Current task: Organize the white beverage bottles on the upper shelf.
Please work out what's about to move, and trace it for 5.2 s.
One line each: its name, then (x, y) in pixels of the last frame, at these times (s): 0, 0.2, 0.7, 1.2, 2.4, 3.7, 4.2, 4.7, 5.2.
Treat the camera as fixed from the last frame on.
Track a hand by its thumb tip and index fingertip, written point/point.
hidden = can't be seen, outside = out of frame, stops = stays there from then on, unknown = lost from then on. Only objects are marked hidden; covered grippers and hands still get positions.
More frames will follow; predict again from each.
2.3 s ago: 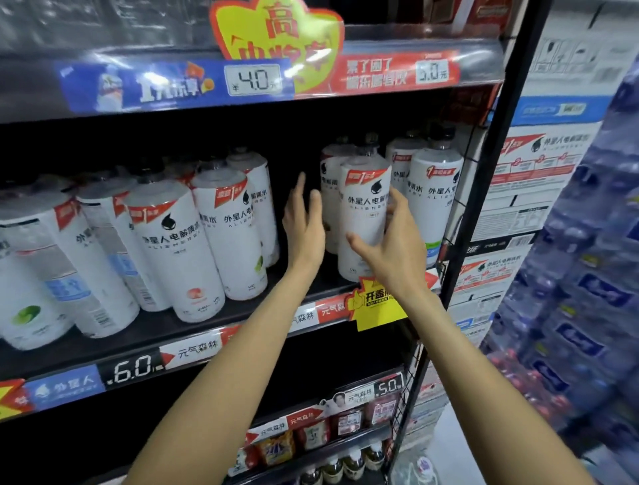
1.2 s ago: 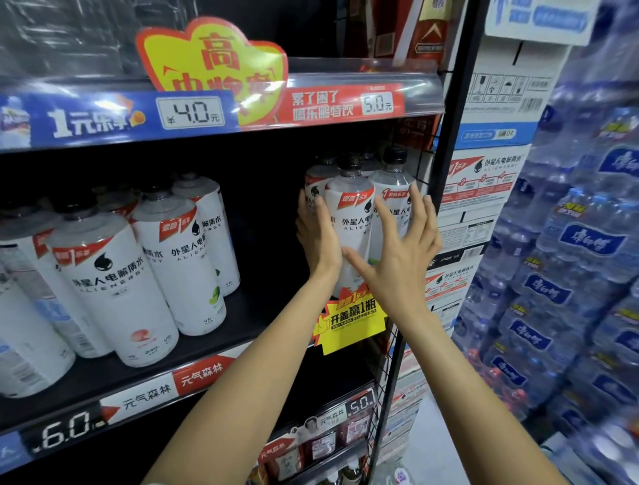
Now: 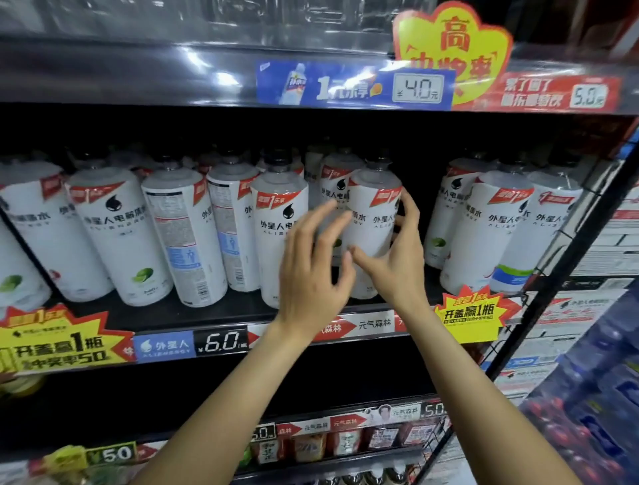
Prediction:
white bottle with lime picture: (371, 228) (395, 229) (418, 226) (441, 229) stops
white bottle with red corner label: (338, 190) (338, 190) (364, 197) (406, 195) (429, 170) (429, 170) (429, 170) (429, 170) hidden
white bottle with peach picture: (279, 230) (279, 230) (279, 230) (279, 230) (281, 228) (392, 231) (392, 231) (391, 230) (398, 229)
white bottle with lime picture: hidden (326, 183) (326, 183) (326, 183) (326, 183) (332, 183) (340, 196) (352, 203) (373, 197)
left hand: (346, 242)/(339, 203) (377, 224)/(328, 188) (412, 220)/(342, 183) (458, 224)/(389, 183) (281, 232)/(249, 194) (353, 215)/(309, 178) (349, 225)/(318, 171) (345, 200)/(331, 182) (366, 199)/(356, 193)
right hand: (348, 244)/(399, 188) (370, 238)/(428, 189) (398, 239)/(454, 187) (439, 225)/(480, 198) (269, 262)/(305, 209) (375, 250)/(429, 219) (374, 245)/(428, 218) (373, 254)/(426, 221) (397, 253)/(428, 224)

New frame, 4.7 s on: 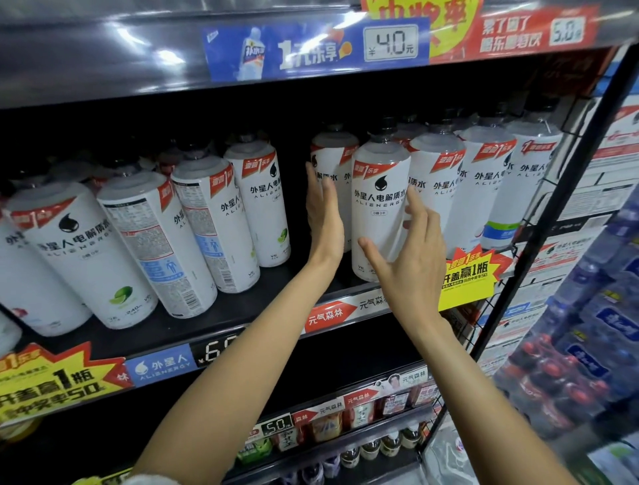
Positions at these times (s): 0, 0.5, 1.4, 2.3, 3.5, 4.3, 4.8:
white bottle with lime picture: (333, 182) (354, 173) (352, 159) (352, 159) (352, 159) hidden hidden
white bottle with lime picture: (259, 202) (259, 202) (260, 202) (313, 201) (289, 195) stops
white bottle with lime picture and blue panel: (216, 222) (216, 222) (216, 222) (216, 222) (308, 223) (333, 217) (331, 219)
white bottle with peach picture and blue panel: hidden hidden hidden (245, 186) (245, 186) (245, 186) (249, 171)
left hand: (326, 180)/(307, 163) (347, 176)/(335, 171) (246, 239)/(235, 195) (241, 236)/(222, 189) (301, 234)/(283, 200) (305, 197)/(294, 176) (283, 201)/(236, 158)
right hand: (363, 232)/(412, 189) (388, 227)/(415, 193) (253, 226)/(277, 165) (308, 221)/(336, 157) (294, 242)/(346, 196) (321, 237)/(369, 192) (336, 243)/(356, 210)

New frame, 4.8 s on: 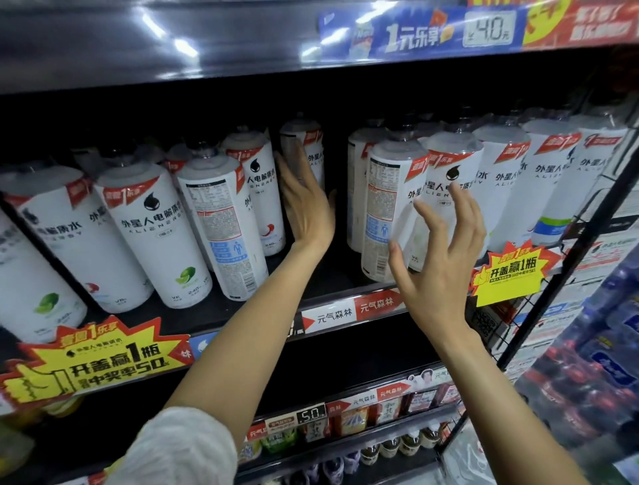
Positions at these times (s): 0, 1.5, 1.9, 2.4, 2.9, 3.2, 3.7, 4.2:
white bottle with lime picture and blue panel: (223, 225) (219, 218) (279, 223) (327, 219) (341, 216) stops
left hand: (329, 192)/(290, 147) (221, 230)/(184, 194) (302, 219)/(255, 181) (343, 217)/(301, 182) (369, 218)/(314, 179) (368, 216)/(313, 175) (367, 215)/(317, 177) (256, 205)/(231, 156)
right hand: (397, 230)/(421, 198) (212, 242)/(253, 175) (277, 251)/(305, 187) (391, 227)/(424, 199) (395, 176)/(439, 131) (377, 166)/(427, 110) (393, 146)/(421, 117) (326, 228)/(320, 204)

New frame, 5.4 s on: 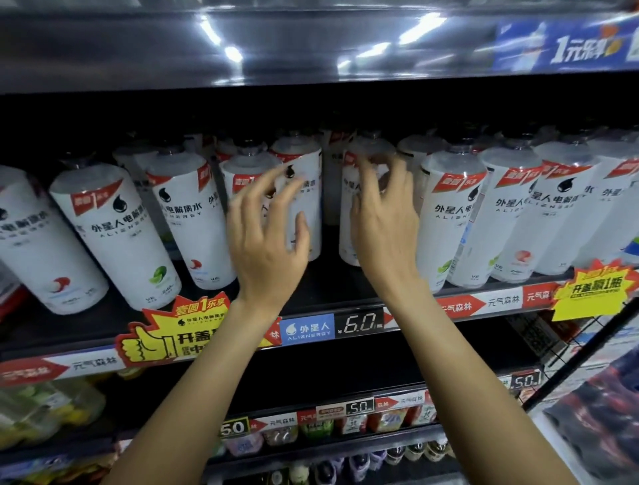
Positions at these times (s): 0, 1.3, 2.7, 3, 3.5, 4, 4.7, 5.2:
white bottle with lychee picture: (363, 200) (406, 195) hidden hidden hidden hidden hidden hidden
white bottle with lychee picture: (300, 192) (356, 221) (382, 218) (381, 220) (387, 219) stops
white bottle with red corner label: hidden (335, 161) (335, 161) (335, 161) (310, 172) (292, 180) (275, 168) (250, 170)
left hand: (295, 205)/(288, 169) (334, 193)/(329, 173) (422, 243)/(349, 172) (412, 234)/(353, 176) (298, 222)/(213, 158) (252, 225)/(188, 151) (253, 227)/(191, 150) (249, 221)/(202, 161)
right hand: (370, 204)/(365, 159) (393, 195)/(408, 159) (376, 170)/(403, 154) (384, 171)/(407, 149) (320, 216)/(310, 181) (276, 186)/(288, 134) (261, 186)/(296, 164) (254, 203)/(269, 175)

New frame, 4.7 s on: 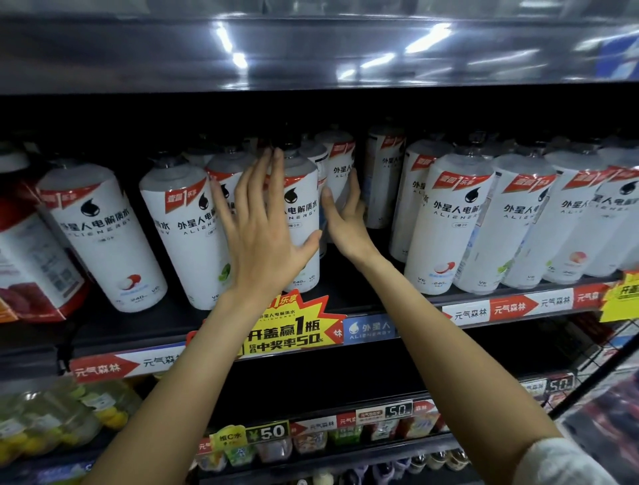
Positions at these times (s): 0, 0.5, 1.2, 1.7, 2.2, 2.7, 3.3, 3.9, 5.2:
white bottle with lime picture: (297, 220) (297, 220) (297, 220) (297, 220) (297, 220) (297, 220) (288, 219) (355, 227) (397, 229)
white bottle with red corner label: (337, 170) (318, 171) (319, 178) stops
white bottle with black cap: (382, 175) (382, 175) (383, 172) (377, 175) (377, 191) (377, 200) (377, 180) stops
left hand: (321, 226)/(273, 151) (325, 220)/(294, 160) (393, 186)/(353, 147) (388, 187)/(357, 144) (386, 217)/(351, 166) (402, 190)/(351, 157) (282, 217)/(252, 173) (374, 214)/(331, 172) (215, 213)/(157, 171)
right hand: (322, 188)/(351, 167) (317, 203)/(327, 177) (479, 231)/(461, 216) (432, 213)/(465, 181) (441, 219)/(471, 184) (433, 217)/(474, 184) (284, 230)/(317, 163) (347, 240)/(394, 180) (291, 231)/(294, 187)

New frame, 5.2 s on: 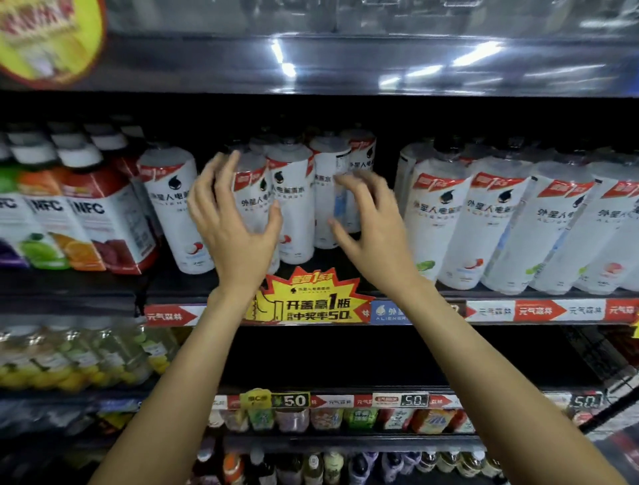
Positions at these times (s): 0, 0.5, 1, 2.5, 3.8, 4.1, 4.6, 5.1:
white bottle with lychee picture and blue panel: (329, 190) (329, 190) (323, 190) (374, 222) stops
white bottle with red corner label: (359, 165) (357, 171) (360, 164) (352, 167) (355, 193) (357, 193) (363, 185) (361, 170)
left hand: (272, 195)/(231, 155) (277, 212)/(228, 150) (309, 220)/(304, 169) (362, 171)/(338, 130) (365, 173)/(343, 139) (349, 142)/(344, 141) (355, 157)/(366, 158) (352, 180)/(344, 159)
right hand: (333, 216)/(340, 178) (314, 194)/(341, 132) (310, 176)/(351, 138) (367, 182)/(419, 162) (368, 183)/(412, 158) (367, 184)/(410, 156) (376, 180)/(406, 156) (384, 198)/(412, 159)

